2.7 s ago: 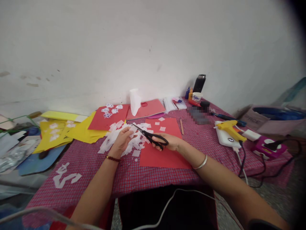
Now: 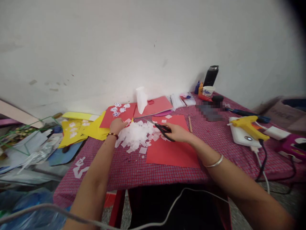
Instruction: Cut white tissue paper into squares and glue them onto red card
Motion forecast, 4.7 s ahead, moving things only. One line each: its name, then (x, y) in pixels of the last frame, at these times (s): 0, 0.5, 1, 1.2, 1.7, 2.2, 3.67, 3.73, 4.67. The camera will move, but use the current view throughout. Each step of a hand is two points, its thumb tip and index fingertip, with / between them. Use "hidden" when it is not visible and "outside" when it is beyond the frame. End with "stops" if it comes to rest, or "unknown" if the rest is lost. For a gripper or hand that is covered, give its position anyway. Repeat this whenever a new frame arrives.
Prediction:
black-handled scissors: (162, 129) (161, 128) (159, 130) (158, 132) (154, 135) stops
small white tissue piece: hidden (117, 115) (120, 112) (122, 110) (137, 121) (140, 122) (134, 129) (132, 131) (139, 127)
left hand: (127, 123)/(123, 124) (121, 119)/(117, 120) unknown
right hand: (163, 134)/(160, 128) (158, 134)/(155, 125) (157, 136)/(152, 127) (156, 138)/(151, 130) (156, 139)/(151, 137) (153, 139)/(150, 136) (154, 138)/(154, 140) (155, 136)/(155, 139) (152, 142)/(151, 138)

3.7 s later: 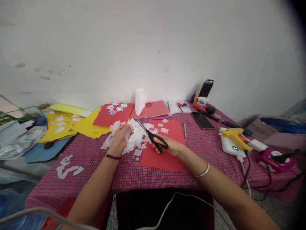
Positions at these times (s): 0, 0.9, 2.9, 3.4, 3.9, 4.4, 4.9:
small white tissue piece: (129, 131) (137, 128) hidden (135, 123) (138, 126) (131, 127) (135, 128)
left hand: (132, 125)/(128, 126) (139, 130)/(135, 127) unknown
right hand: (153, 139)/(152, 142) (150, 144)/(148, 141) (157, 137)/(154, 140) (152, 142)/(150, 143) (152, 141)/(152, 142) (157, 133)/(156, 141) (154, 139)/(152, 143)

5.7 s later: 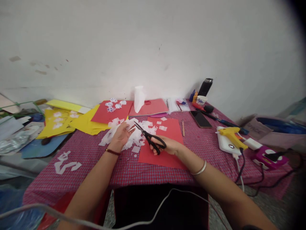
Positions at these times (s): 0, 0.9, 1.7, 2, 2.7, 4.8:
black-handled scissors: (149, 137) (149, 135) (149, 135) (149, 137) (148, 137) (154, 131)
left hand: (130, 125)/(126, 125) (134, 128)/(130, 128) (131, 124)/(128, 123) (134, 127)/(131, 124) (133, 125)/(129, 122) (124, 136)/(121, 135)
right hand: (151, 138)/(150, 142) (150, 138)/(150, 141) (152, 135)/(151, 142) (151, 139)/(149, 142) (151, 140)/(149, 143) (156, 133)/(155, 136)

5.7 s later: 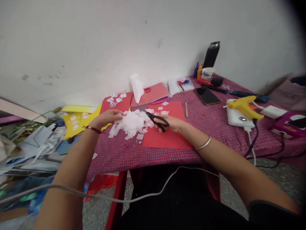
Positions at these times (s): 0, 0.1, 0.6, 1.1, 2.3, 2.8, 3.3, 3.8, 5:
black-handled scissors: (152, 118) (153, 118) (152, 120) (154, 119) (149, 121) (150, 121) (150, 119) (147, 125) (147, 125)
small white tissue piece: hidden hidden (119, 117) (122, 112) (132, 116) (137, 124) (136, 120) (123, 117) (124, 116)
right hand: (152, 120)/(153, 122) (152, 120)/(154, 122) (152, 122)/(154, 124) (152, 123)/(148, 120) (149, 124)/(149, 125) (150, 124)/(150, 124) (151, 122)/(151, 122) (150, 129)/(147, 128) (149, 127)/(150, 132)

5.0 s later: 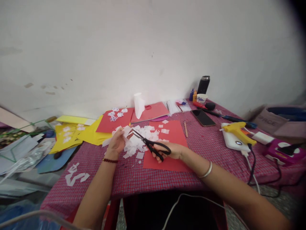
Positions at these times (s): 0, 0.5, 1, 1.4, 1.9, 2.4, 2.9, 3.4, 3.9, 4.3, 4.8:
black-handled scissors: (150, 143) (149, 144) (150, 142) (154, 136) (151, 145) (151, 147) (151, 143) (152, 138) (152, 137) (150, 140) (151, 140)
small white tissue piece: (127, 132) (130, 134) (131, 136) (131, 135) (132, 133) (134, 134) (132, 134) (127, 132) (128, 133) stops
left hand: (126, 131)/(124, 132) (133, 135)/(130, 136) (133, 133)/(131, 135) (133, 138)/(134, 132) (134, 138)/(132, 126) (136, 142)/(136, 128) (135, 140)/(134, 129) (127, 137)/(126, 131) (129, 134)/(126, 131) (127, 133)/(125, 130) (129, 132)/(125, 133)
right hand: (153, 145)/(153, 150) (152, 147)/(151, 150) (151, 145)/(152, 147) (154, 136)/(155, 143) (151, 149)/(152, 151) (151, 150)/(152, 152) (151, 146)/(153, 148) (154, 140)/(155, 144) (156, 134)/(153, 142) (154, 141)/(153, 147) (154, 141)/(152, 146)

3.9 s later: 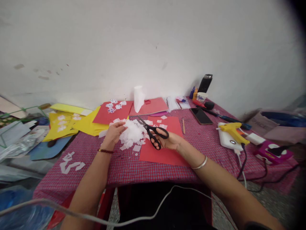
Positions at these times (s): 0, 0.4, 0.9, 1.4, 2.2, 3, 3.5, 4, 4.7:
black-handled scissors: (151, 131) (148, 134) (149, 134) (147, 132) (145, 137) (146, 136) (146, 135) (147, 134) (152, 132)
small white tissue piece: (126, 125) (127, 125) (128, 126) (131, 126) (129, 127) (134, 127) (134, 126) hidden hidden
left hand: (128, 127)/(125, 123) (126, 125)/(124, 123) (127, 124)/(124, 125) (131, 124)/(128, 123) (128, 123)/(124, 124) (135, 127)/(132, 126) (135, 126)/(132, 125) unknown
right hand: (155, 128)/(152, 136) (153, 135)/(151, 140) (153, 135)/(150, 139) (157, 132)/(149, 138) (147, 141)/(147, 144) (147, 138)/(148, 142) (148, 137)/(149, 141) (151, 134)/(150, 140) (154, 139)/(151, 133)

